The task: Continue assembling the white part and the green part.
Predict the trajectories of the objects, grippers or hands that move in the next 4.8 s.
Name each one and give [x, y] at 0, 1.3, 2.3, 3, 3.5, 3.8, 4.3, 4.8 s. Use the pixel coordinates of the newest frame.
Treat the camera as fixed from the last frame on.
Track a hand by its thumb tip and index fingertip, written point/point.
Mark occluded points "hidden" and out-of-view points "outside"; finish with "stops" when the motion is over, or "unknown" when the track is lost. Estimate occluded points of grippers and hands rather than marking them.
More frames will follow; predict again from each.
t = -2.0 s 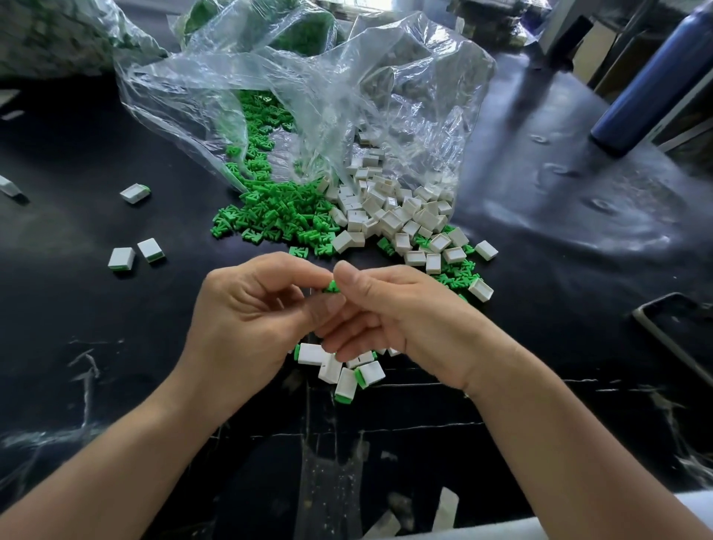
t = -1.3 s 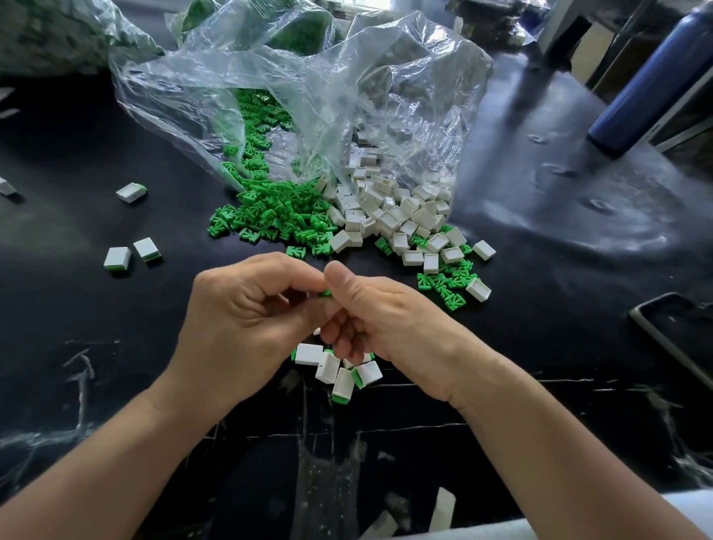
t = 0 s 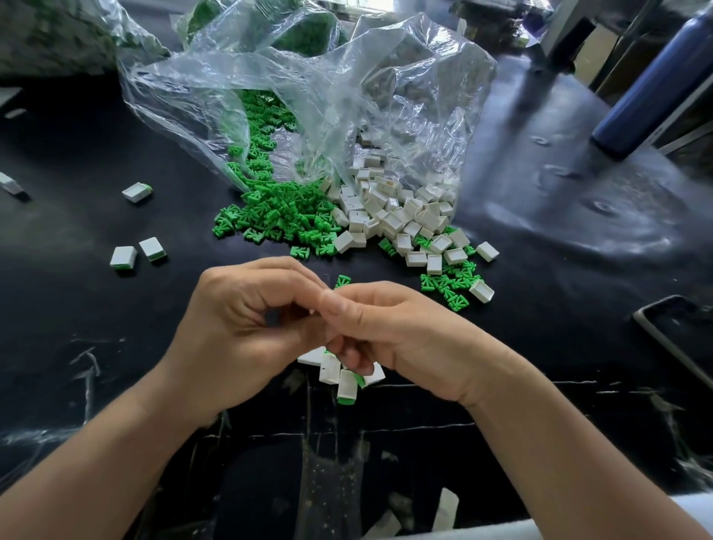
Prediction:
green plastic insert: hidden [331, 305] [333, 304] hidden hidden hidden [335, 285] [339, 286]
left hand: [356, 326]/[354, 314] [356, 329]/[345, 312] [357, 315]/[357, 290] [349, 314]/[349, 301] [349, 318]/[351, 303] [344, 317]/[349, 303] [350, 312]/[365, 298] [334, 300]/[356, 287]
right hand: [310, 303]/[317, 342] [325, 283]/[315, 322] [328, 281]/[324, 342] [310, 289]/[316, 322] [300, 287]/[323, 326] [314, 297]/[310, 326] [335, 255]/[326, 321] [328, 267]/[326, 318]

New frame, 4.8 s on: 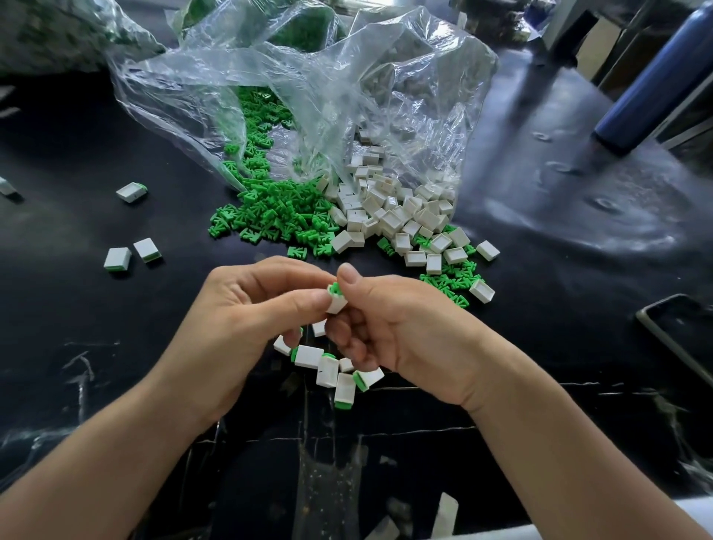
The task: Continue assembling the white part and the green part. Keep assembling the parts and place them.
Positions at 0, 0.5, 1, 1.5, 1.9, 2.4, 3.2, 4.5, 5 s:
green plastic insert: [335, 289] [329, 294] hidden hidden hidden [340, 273] hidden hidden hidden
white plastic housing: [433, 263] [433, 263] [433, 263] [433, 263] [433, 263] [433, 263] [433, 263] [414, 246] [350, 258]
green plastic insert: [296, 253] [296, 253] [296, 253] [296, 253] [296, 253] [296, 253] [296, 253] [321, 275] [347, 289]
left hand: [330, 305]/[353, 290] [329, 304]/[354, 289] [334, 315]/[356, 299] [332, 316]/[356, 301] [334, 313]/[354, 299] [341, 292]/[358, 269] [295, 275]/[305, 239] [324, 283]/[325, 275] [348, 304]/[356, 284]
right hand: [324, 269]/[322, 322] [323, 279]/[321, 322] [318, 293]/[286, 299] [323, 295]/[280, 298] [321, 287]/[282, 289] [336, 266]/[326, 311] [322, 328]/[337, 335] [403, 241]/[412, 228] [340, 268]/[351, 257]

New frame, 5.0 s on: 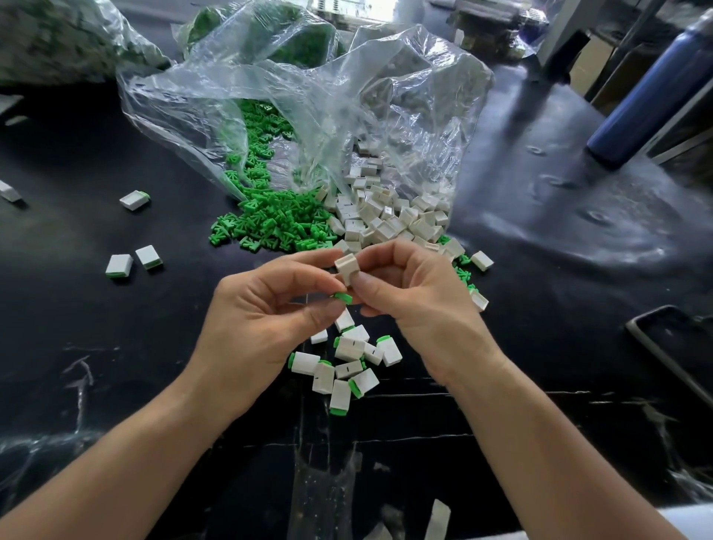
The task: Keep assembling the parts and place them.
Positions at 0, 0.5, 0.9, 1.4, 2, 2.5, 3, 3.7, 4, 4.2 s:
white plastic housing: [346, 267] [332, 273] [323, 289] [332, 297] [330, 307] [327, 318] [340, 295] hidden hidden hidden
green plastic insert: [343, 297] [336, 287] [355, 270] [339, 286] [334, 301] [335, 293] [336, 284] hidden hidden hidden
left hand: [344, 311]/[352, 292] [337, 300]/[342, 279] [341, 305]/[325, 255] [350, 306]/[353, 289] [343, 316]/[350, 310] [342, 324]/[347, 329] [347, 301]/[354, 283] [344, 311]/[360, 292] [337, 313]/[359, 287] [352, 314]/[360, 286]
right hand: [337, 276]/[348, 266] [321, 299]/[331, 282] [352, 268]/[348, 255] [336, 279]/[331, 268] [331, 295]/[324, 294] [326, 308]/[318, 306] [334, 266]/[321, 260] [322, 278]/[319, 318] [328, 276]/[310, 312] [326, 278]/[318, 315]

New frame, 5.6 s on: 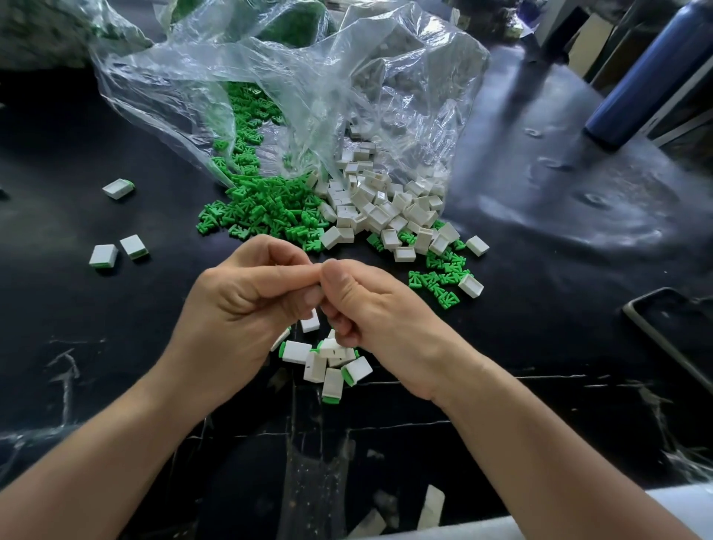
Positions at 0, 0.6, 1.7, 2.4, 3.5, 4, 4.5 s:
white plastic housing: hidden hidden [330, 281] [327, 283] hidden [352, 332] [352, 332]
left hand: [325, 293]/[349, 261] [328, 299]/[345, 283] [329, 298]/[340, 266] [329, 295]/[334, 271] [303, 274]/[319, 263] [304, 269]/[314, 221] [309, 270]/[308, 242]
right hand: [312, 262]/[307, 306] [309, 264]/[296, 297] [311, 289]/[294, 288] [302, 280]/[292, 286] [326, 287]/[308, 291] [340, 273]/[332, 278] [408, 233]/[399, 222]

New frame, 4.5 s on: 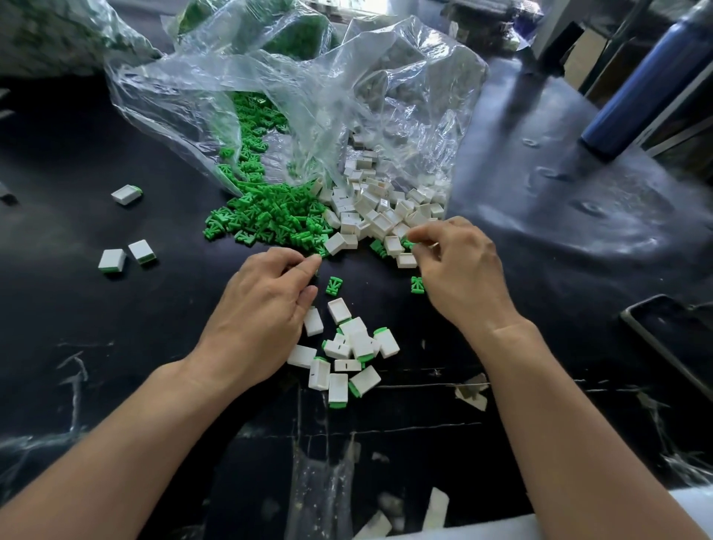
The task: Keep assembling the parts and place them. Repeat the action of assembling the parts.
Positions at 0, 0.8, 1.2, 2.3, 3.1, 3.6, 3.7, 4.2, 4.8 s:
white plastic housing: [407, 261] [411, 259] [362, 262] [352, 273] [334, 275] [334, 283] [335, 286] [333, 280] [334, 286]
green plastic insert: [320, 253] [319, 309] [332, 277] [341, 280] [355, 266] [341, 274] [341, 278] [333, 271] [331, 275]
left hand: [315, 275]/[313, 248] [298, 313]/[313, 307] [332, 288]/[336, 280] [348, 297]/[350, 283] [340, 289]/[345, 270] [348, 294]/[352, 279] [348, 295]/[352, 280] [345, 290]/[350, 276] [332, 288]/[351, 266]
right hand: [411, 239]/[401, 229] [405, 255]/[408, 246] [344, 268]/[353, 255] [335, 273]/[326, 257] [343, 260]/[342, 252] [332, 265]/[335, 257] [328, 270]/[334, 265] [324, 271]/[323, 269] [335, 258]/[327, 258]

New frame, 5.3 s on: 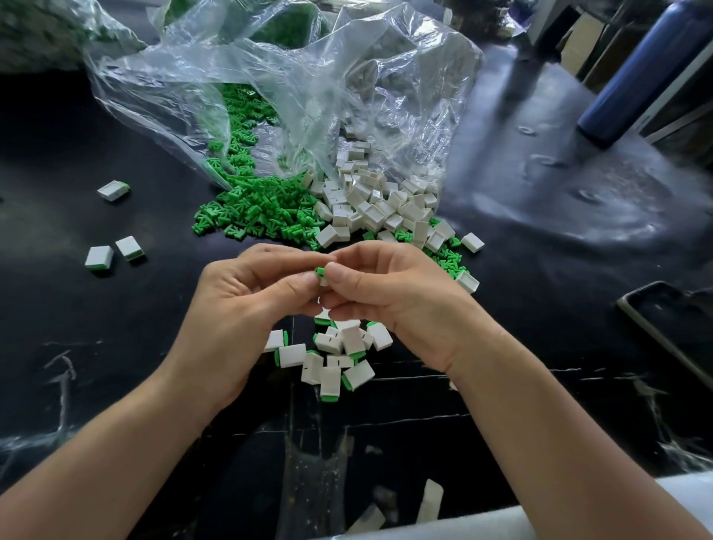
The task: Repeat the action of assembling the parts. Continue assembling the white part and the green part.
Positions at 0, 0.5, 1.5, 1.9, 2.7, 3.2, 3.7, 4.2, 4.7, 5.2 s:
white plastic housing: [323, 281] hidden hidden hidden [333, 376] stops
green plastic insert: [320, 272] [321, 283] [317, 287] [317, 280] [329, 392] stops
white plastic housing: hidden [383, 253] [383, 253] [383, 253] [383, 253] [382, 257] [388, 266] [356, 261] [329, 259] [328, 265]
green plastic insert: [327, 280] [327, 280] [327, 280] [327, 280] [327, 280] [316, 287] [305, 294] [329, 282] [329, 272] [333, 269]
left hand: [319, 280]/[343, 258] [323, 290]/[343, 269] [322, 294]/[343, 278] [325, 288]/[341, 265] [295, 270]/[324, 247] [300, 299]/[317, 292] [297, 305]/[309, 283] [333, 290]/[341, 276] [321, 273]/[333, 256] [329, 280]/[337, 265]
right hand: [318, 276]/[315, 276] [319, 282]/[303, 299] [309, 286]/[288, 302] [313, 276]/[300, 300] [350, 288]/[329, 296] [386, 251]/[375, 231] [375, 269]/[377, 245] [354, 264]/[356, 237] [321, 287]/[314, 245] [329, 269]/[315, 253]

